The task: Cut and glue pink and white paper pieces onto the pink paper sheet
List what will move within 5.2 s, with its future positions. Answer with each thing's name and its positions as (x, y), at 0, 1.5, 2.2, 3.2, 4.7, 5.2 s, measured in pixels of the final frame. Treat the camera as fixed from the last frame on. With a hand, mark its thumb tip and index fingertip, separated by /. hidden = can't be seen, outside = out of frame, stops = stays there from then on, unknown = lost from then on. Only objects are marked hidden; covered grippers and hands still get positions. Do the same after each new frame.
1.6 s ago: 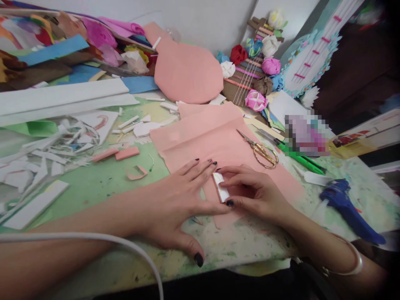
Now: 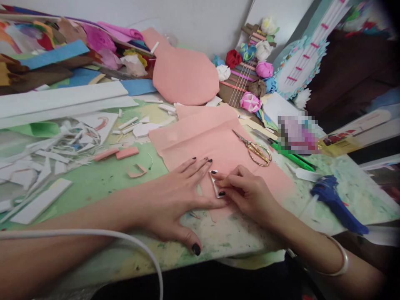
small pink paper piece: (211, 192) (211, 192) (212, 188) (216, 172) (217, 173) (213, 167)
left hand: (194, 248)/(224, 199) (198, 249)/(232, 204) (201, 176)/(214, 171) (207, 175)/(223, 170) (214, 173)/(208, 170) (209, 168)/(209, 159)
right hand: (223, 188)/(213, 184) (229, 188)/(214, 188) (218, 193)/(218, 181) (227, 171)/(221, 160) (227, 175)/(214, 165) (231, 172)/(220, 156)

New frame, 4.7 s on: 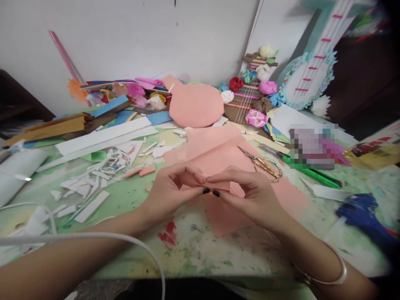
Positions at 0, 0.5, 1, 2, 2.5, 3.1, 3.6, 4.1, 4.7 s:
small pink paper piece: (212, 188) (210, 183) (221, 178) (227, 177) (225, 179) (222, 179) (223, 180) (221, 177) (221, 176)
left hand: (209, 189)/(203, 186) (205, 184)/(204, 177) (214, 173)/(215, 162) (224, 172)/(221, 168) (225, 175)/(220, 169) (223, 173)/(223, 165) (223, 173)/(221, 167) stops
right hand: (220, 191)/(206, 182) (226, 188)/(212, 174) (233, 177)/(226, 164) (242, 167)/(251, 171) (240, 173)/(249, 170) (248, 164)/(239, 159) (237, 173)/(229, 164) (238, 170)/(230, 159) (235, 172)/(240, 173)

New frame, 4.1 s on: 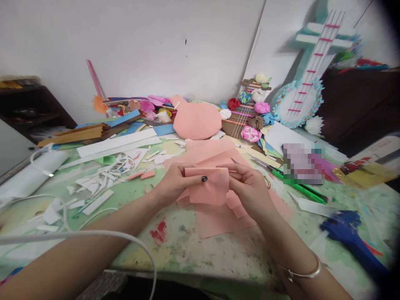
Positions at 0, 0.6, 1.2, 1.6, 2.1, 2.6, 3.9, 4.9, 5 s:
small pink paper piece: (209, 183) (210, 182) (210, 184) (209, 185) (209, 185) (204, 177) (207, 173) stops
left hand: (209, 178)/(210, 176) (208, 180)/(210, 176) (206, 185)/(209, 184) (205, 187)/(207, 189) (199, 181)/(206, 182) (187, 149)/(204, 178) (206, 185)/(208, 180) (208, 184)/(210, 179) (209, 184)/(212, 179)
right hand: (220, 177)/(216, 168) (219, 178)/(224, 180) (220, 180)/(230, 187) (221, 180)/(231, 181) (222, 182)/(214, 180) (227, 184)/(212, 180) (213, 185)/(213, 189) (213, 184)/(216, 186) (213, 185)/(217, 186)

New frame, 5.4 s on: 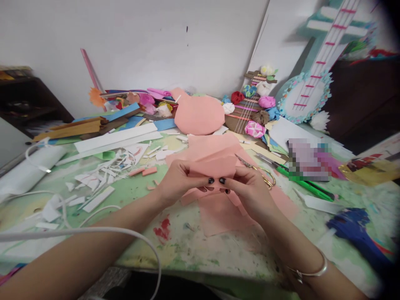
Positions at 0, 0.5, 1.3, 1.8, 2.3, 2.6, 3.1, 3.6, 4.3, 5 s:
left hand: (214, 182)/(217, 176) (214, 180)/(217, 176) (218, 187)/(218, 174) (214, 176)/(211, 176) (212, 172)/(213, 174) (212, 172)/(213, 172) (215, 186)/(217, 172) (212, 177)/(212, 177) (211, 172)/(213, 171) (211, 176)/(214, 175)
right hand: (221, 182)/(221, 182) (225, 180)/(224, 177) (227, 180)/(229, 177) (228, 173)/(224, 176) (219, 180)/(237, 190) (220, 177)/(226, 183) (224, 178)/(231, 181) (226, 176)/(228, 176) (224, 176)/(224, 180) (221, 177)/(220, 172)

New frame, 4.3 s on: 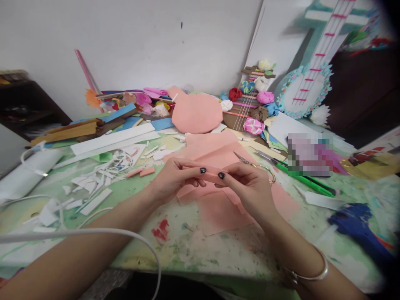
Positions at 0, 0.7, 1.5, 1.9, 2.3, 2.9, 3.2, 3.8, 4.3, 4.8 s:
small pink paper piece: (209, 174) (212, 176) (212, 181) (215, 209) (215, 217) (218, 239) (217, 236) (214, 223) stops
left hand: (207, 171)/(210, 170) (208, 175)/(211, 174) (209, 183)/(210, 184) (210, 208)/(211, 211) (213, 205)/(214, 209) (223, 222)/(224, 228) (223, 223)/(226, 226) (216, 187)/(224, 188) (221, 198)/(221, 195) (219, 190)/(221, 186)
right hand: (220, 175)/(221, 178) (218, 176)/(217, 171) (218, 180)/(221, 184) (224, 210)/(224, 214) (221, 220)/(221, 224) (231, 242)/(228, 244) (225, 253)/(218, 242) (223, 253)/(217, 248) stops

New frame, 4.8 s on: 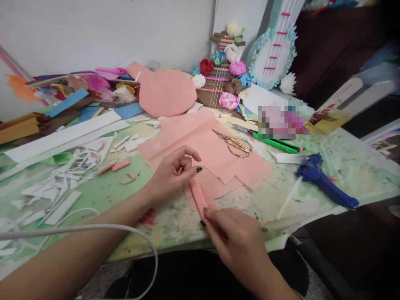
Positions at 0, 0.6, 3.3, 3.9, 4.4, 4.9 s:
small pink paper piece: (199, 197) (200, 199) (206, 209) (204, 204) stops
blue hot glue gun: (320, 176) (320, 176) (283, 196) (244, 201) (242, 199) (240, 197)
left hand: (198, 166)/(200, 162) (202, 207)/(205, 197) (199, 196)/(198, 204) (189, 217)/(203, 208) (185, 230)/(201, 207) (181, 232)/(201, 207)
right hand: (210, 220)/(205, 220) (210, 219)/(206, 222) (288, 213)/(256, 210) (242, 215)/(235, 218) unknown

